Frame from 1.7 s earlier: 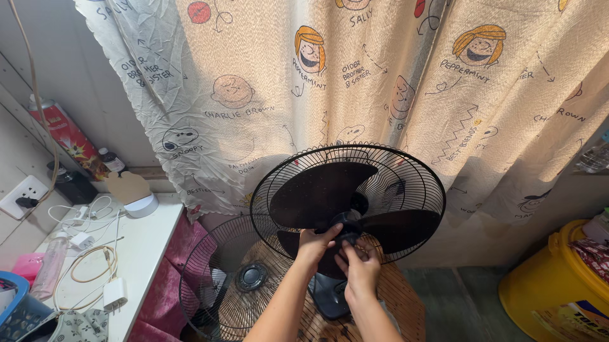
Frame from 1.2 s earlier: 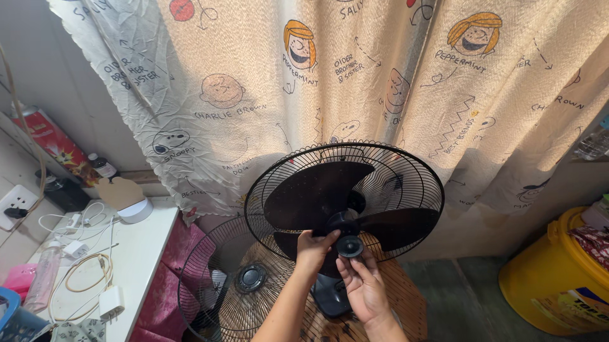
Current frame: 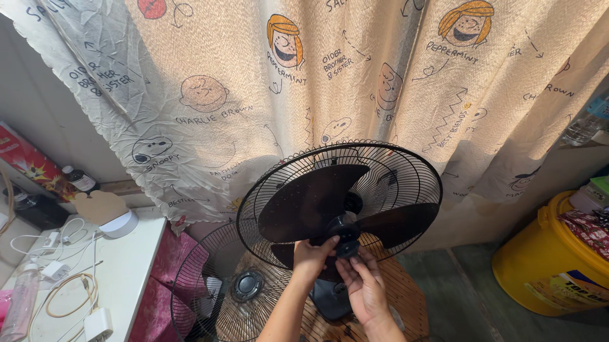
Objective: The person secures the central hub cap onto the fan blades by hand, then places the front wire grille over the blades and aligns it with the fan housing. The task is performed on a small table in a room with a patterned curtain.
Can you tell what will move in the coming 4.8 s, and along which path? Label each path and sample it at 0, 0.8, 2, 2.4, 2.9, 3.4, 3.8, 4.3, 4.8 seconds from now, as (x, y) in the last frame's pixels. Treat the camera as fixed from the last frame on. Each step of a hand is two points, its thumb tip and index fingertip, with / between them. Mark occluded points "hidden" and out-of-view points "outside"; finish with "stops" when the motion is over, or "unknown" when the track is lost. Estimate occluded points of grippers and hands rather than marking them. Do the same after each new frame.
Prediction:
round black hub cap: (347, 249) (344, 245) (356, 258) (370, 232) (384, 171) (362, 152) stops
left hand: (338, 237)/(329, 241) (345, 232)/(342, 238) (341, 237)/(338, 240) (342, 237)/(340, 240) (343, 236)/(338, 235) (344, 235)/(337, 236) (344, 238)/(334, 231) (343, 239)/(331, 232) (340, 238)/(331, 235)
right hand: (355, 260)/(357, 247) (362, 244)/(355, 235) (371, 247)/(352, 242) (380, 210)/(362, 218) (359, 165)/(370, 164) (344, 153)/(349, 143) stops

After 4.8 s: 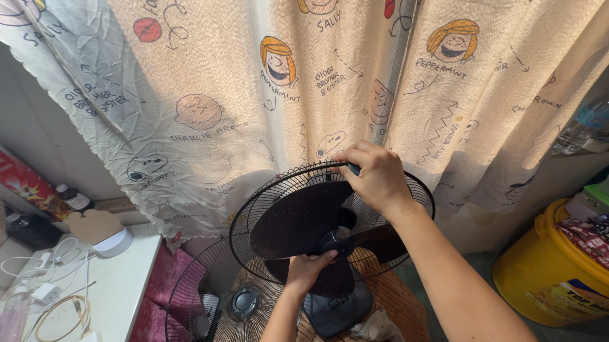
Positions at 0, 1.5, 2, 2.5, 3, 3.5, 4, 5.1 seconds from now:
round black hub cap: (353, 169) (362, 273) (360, 260) hidden hidden hidden hidden (365, 268)
left hand: (334, 252)/(325, 248) (338, 254)/(336, 254) (333, 252)/(333, 252) (334, 256)/(334, 264) (335, 257)/(333, 265) (333, 256)/(329, 265) (332, 251)/(329, 249) (332, 249)/(334, 248)
right hand: (336, 169)/(337, 161) (355, 255)/(353, 247) (354, 258)/(350, 250) (350, 257)/(342, 253) (350, 260)/(341, 255) (346, 265)/(337, 260) (345, 263)/(336, 260) (376, 265)/(361, 247)

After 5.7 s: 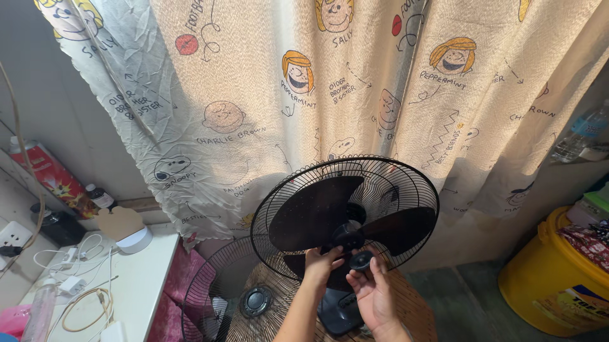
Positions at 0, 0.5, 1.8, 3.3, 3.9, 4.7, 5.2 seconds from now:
round black hub cap: (361, 261) (357, 256) (351, 247) stops
right hand: (376, 260)/(370, 247) (349, 261)/(363, 250) (345, 259)/(354, 246) (351, 251)/(358, 250) (352, 252)/(357, 252) (352, 253)/(361, 251) (364, 249)/(357, 252)

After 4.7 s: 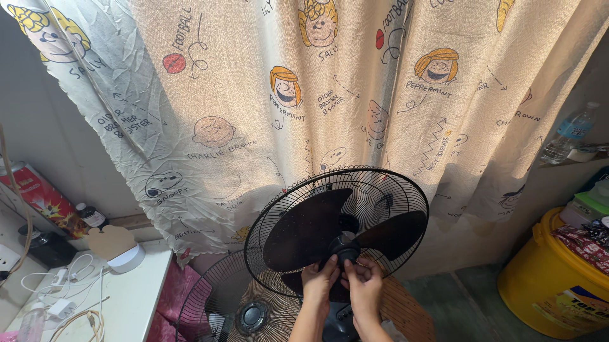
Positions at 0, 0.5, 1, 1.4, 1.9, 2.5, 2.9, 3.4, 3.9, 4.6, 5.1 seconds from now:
left hand: (335, 256)/(331, 254) (334, 256)/(332, 257) (332, 255)/(332, 256) (332, 255)/(333, 254) (332, 255)/(333, 254) (336, 258)/(335, 258) (334, 257)/(333, 256) (337, 258)/(335, 256) (333, 257)/(334, 257) (336, 256)/(336, 257) (325, 259)/(317, 263)
right hand: (347, 262)/(356, 260) (359, 258)/(352, 261) (350, 258)/(352, 261) (344, 261)/(352, 259) (340, 267)/(355, 257) (358, 259)/(353, 265) (353, 260)/(352, 263) (347, 261)/(356, 258) (340, 265)/(352, 258) (344, 262)/(349, 257) (345, 261)/(357, 255)

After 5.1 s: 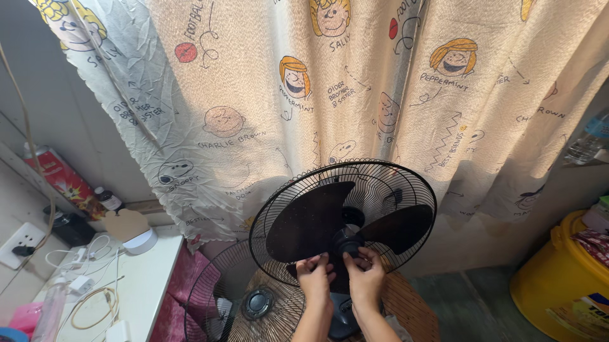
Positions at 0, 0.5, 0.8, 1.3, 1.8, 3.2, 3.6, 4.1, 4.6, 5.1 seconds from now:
left hand: (325, 253)/(317, 256) (342, 244)/(343, 257) (338, 245)/(341, 260) (338, 246)/(342, 255) (338, 246)/(341, 254) (334, 243)/(334, 251) (334, 243)/(334, 248) stops
right hand: (345, 255)/(357, 250) (344, 258)/(357, 250) (343, 259)/(355, 250) (360, 259)/(357, 261) (356, 252)/(349, 255) (349, 250)/(350, 255) (346, 250)/(353, 251) (341, 252)/(353, 250) (357, 251)/(348, 255) (348, 252)/(348, 256)

